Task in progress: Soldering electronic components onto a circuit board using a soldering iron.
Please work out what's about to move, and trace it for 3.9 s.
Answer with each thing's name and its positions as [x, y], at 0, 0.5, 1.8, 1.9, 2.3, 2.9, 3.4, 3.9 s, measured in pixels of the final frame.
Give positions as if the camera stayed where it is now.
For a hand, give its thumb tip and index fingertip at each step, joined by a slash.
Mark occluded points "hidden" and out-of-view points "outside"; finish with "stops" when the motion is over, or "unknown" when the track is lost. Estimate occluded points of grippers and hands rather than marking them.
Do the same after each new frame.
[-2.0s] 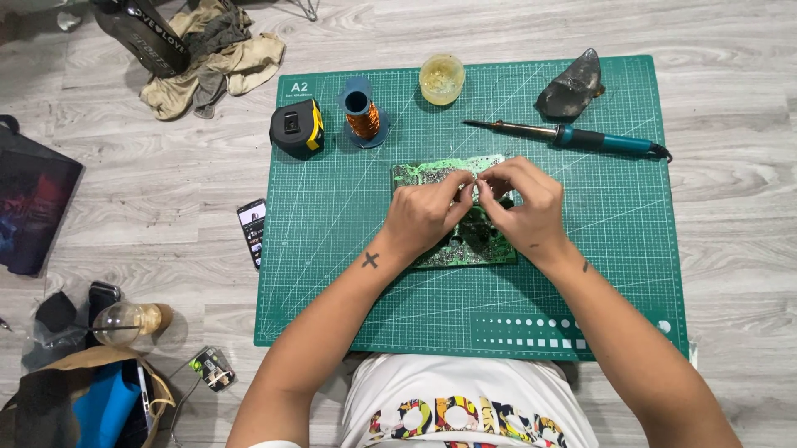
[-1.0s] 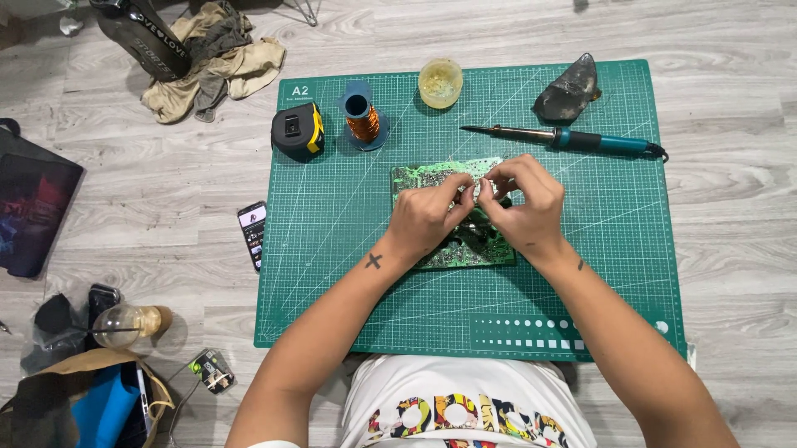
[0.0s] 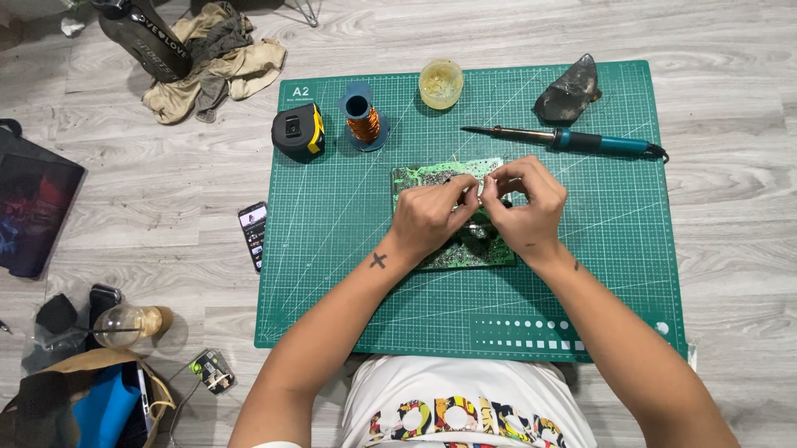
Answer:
thin piece of copper wire: [479, 184] [476, 181] [464, 174] [461, 172] [474, 177] [470, 180] [466, 173] [446, 137]
left hand: [471, 187]/[473, 186] [468, 177]/[471, 180] [447, 164]/[456, 166] [437, 159]/[445, 161] [443, 181]/[458, 167] [464, 184]/[464, 179] [458, 178]/[458, 172] [379, 137]/[383, 134]
right hand: [489, 174]/[492, 178] [486, 176]/[491, 178] [479, 178]/[481, 180] [481, 176]/[484, 178] [478, 176]/[482, 178] [474, 182]/[474, 182] [478, 181]/[474, 182] [516, 155]/[513, 156]

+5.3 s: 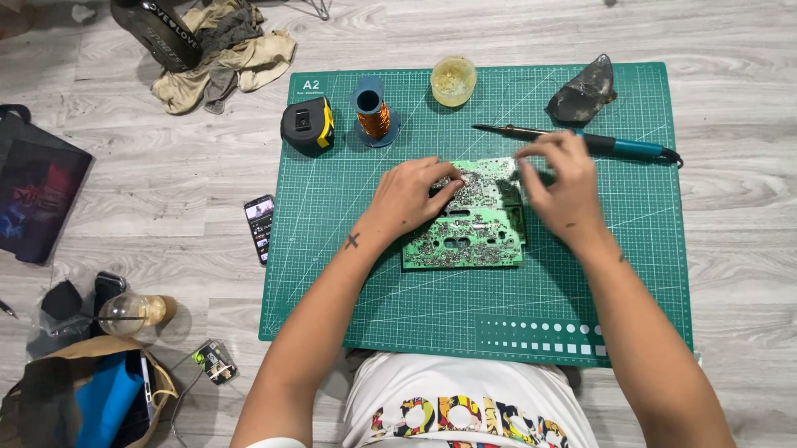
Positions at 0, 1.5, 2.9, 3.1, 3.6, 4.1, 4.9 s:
thin piece of copper wire: [470, 180] [469, 185] [481, 189] [480, 192] [481, 190] [478, 191] [478, 199]
left hand: [456, 184]/[455, 182] [454, 186]/[457, 183] [471, 195]/[482, 181] [471, 196]/[479, 189] [469, 193]/[478, 195] [468, 190]/[475, 194] [474, 201]/[474, 198]
right hand: [521, 157]/[518, 156] [486, 197]/[478, 185] [490, 193]/[486, 196] [489, 196]/[487, 196] [488, 199]/[485, 199] [483, 197]/[483, 195] [485, 200]/[482, 202]

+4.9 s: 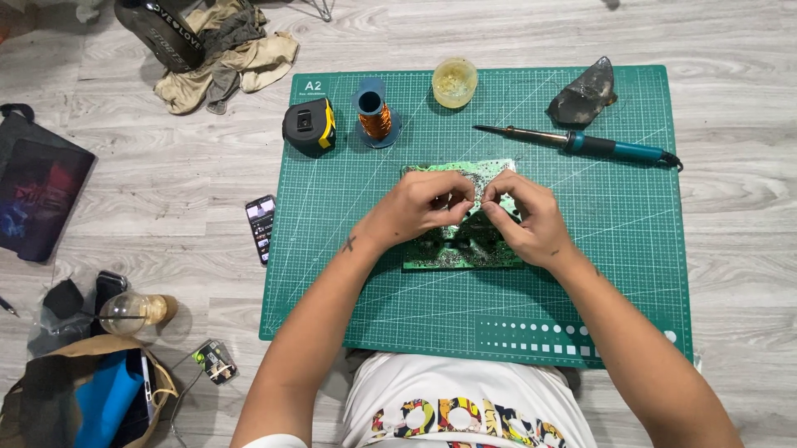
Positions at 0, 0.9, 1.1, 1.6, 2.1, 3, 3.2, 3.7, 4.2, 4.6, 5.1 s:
thin piece of copper wire: [478, 200] [483, 198] [482, 196] [479, 190] [478, 197] [477, 196] [476, 196] [477, 187] [481, 188] [485, 184] [484, 193]
left hand: [474, 202]/[475, 199] [475, 201]/[484, 198] [474, 200]/[482, 191] [472, 190]/[475, 187] [473, 195]/[479, 192] [470, 196]/[479, 195] [470, 195]/[479, 194] [464, 190]/[470, 190] [468, 192]/[474, 189] [471, 187]/[481, 181] [472, 189]/[478, 195]
right hand: [486, 202]/[483, 203] [487, 199]/[492, 201] [489, 198]/[493, 200] [488, 198]/[489, 193] [482, 200]/[481, 201] [479, 205]/[478, 202] [477, 205]/[478, 201] [483, 194]/[486, 186] [488, 197]/[488, 193] [505, 188]/[492, 187] [489, 196]/[487, 196]

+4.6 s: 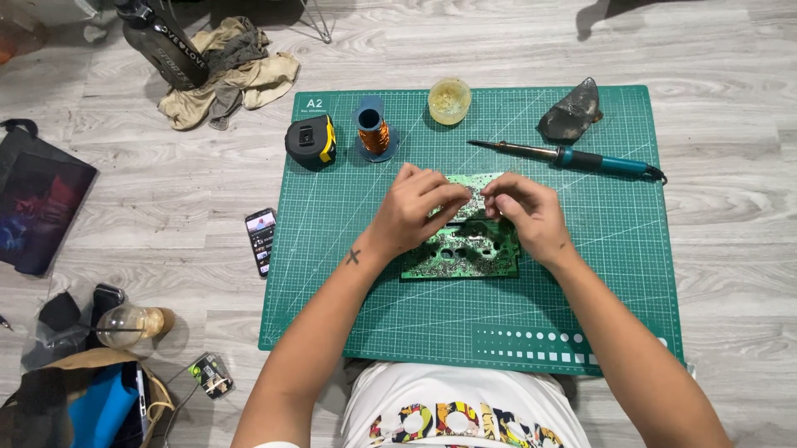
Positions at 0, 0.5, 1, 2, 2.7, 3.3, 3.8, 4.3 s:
thin piece of copper wire: [478, 194] [478, 203] [480, 202] [475, 200] [479, 192] [462, 182] [450, 158] [449, 158]
left hand: [465, 197]/[474, 191] [466, 199]/[472, 204] [475, 203]/[477, 200] [470, 200]/[472, 197] [470, 193]/[470, 193] [454, 180]/[455, 177] [445, 152]/[443, 151] [440, 150]/[440, 150]
right hand: [498, 198]/[486, 198] [483, 205]/[481, 206] [483, 205]/[488, 208] [478, 206]/[481, 202] [485, 192]/[487, 194] [477, 188]/[480, 174] [463, 179]/[465, 158] [460, 182]/[462, 163]

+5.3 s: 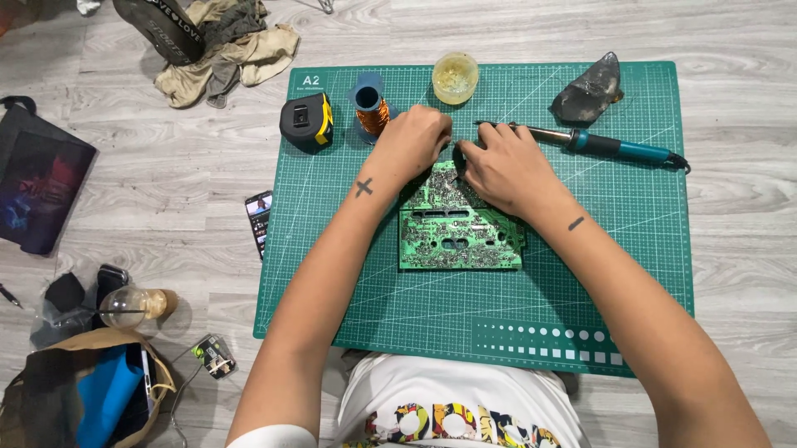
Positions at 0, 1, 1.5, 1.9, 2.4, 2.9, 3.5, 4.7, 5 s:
thin piece of copper wire: [453, 141] [455, 138] [448, 157] [453, 163] [459, 174] [447, 165] stops
left hand: [443, 137]/[443, 138] [449, 135]/[453, 133] [445, 160]/[448, 154] [450, 167]/[451, 164] [453, 177]/[449, 184] [443, 162]/[445, 166] [440, 165]/[444, 166] [442, 168]/[444, 168] [445, 170]/[449, 169]
right hand: [469, 165]/[475, 154] [476, 164]/[464, 146] [577, 155]/[590, 124] [590, 144]/[590, 130] [583, 147]/[583, 135] [531, 160]/[532, 142] [544, 105]/[540, 100] [541, 131]/[546, 122] [590, 160]/[601, 140]

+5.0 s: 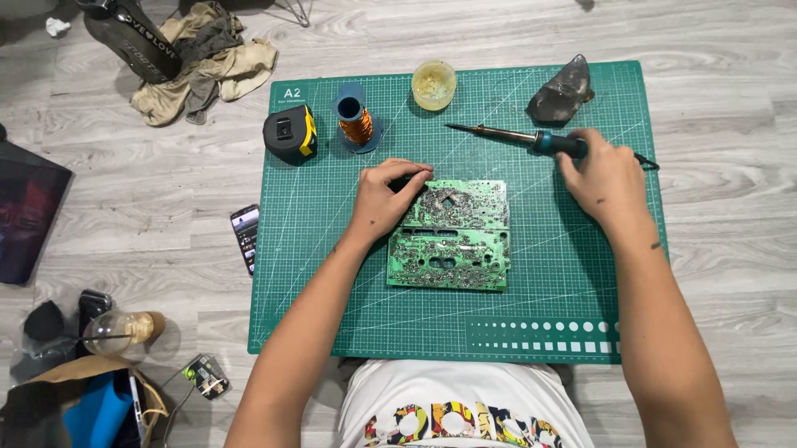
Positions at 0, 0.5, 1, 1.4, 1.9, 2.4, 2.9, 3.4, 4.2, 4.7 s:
teal soldering iron: [544, 142] [547, 143] [547, 143] [547, 143] [547, 143] [547, 143] [547, 143] [548, 135] [614, 131] [594, 150]
thin piece of copper wire: [433, 172] [444, 177] [454, 191] [460, 193] [460, 197] [463, 198] [444, 187] [446, 188] [439, 183] [448, 191]
left hand: [429, 175]/[433, 174] [438, 180]/[440, 182] [450, 194]/[453, 189] [457, 196]/[460, 189] [457, 197]/[460, 194] [459, 199]/[463, 195] [440, 191]/[442, 190] [440, 190]/[446, 187] [437, 183]/[437, 184] [441, 192]/[445, 189]
right hand: [566, 158]/[576, 138] [495, 183]/[489, 160] [467, 200]/[461, 197] [469, 201]/[462, 196] [467, 205]/[466, 204] [469, 208]/[467, 206] [537, 158]/[544, 139] [558, 147]/[557, 133] [643, 116]/[611, 131] [564, 137]/[564, 149]

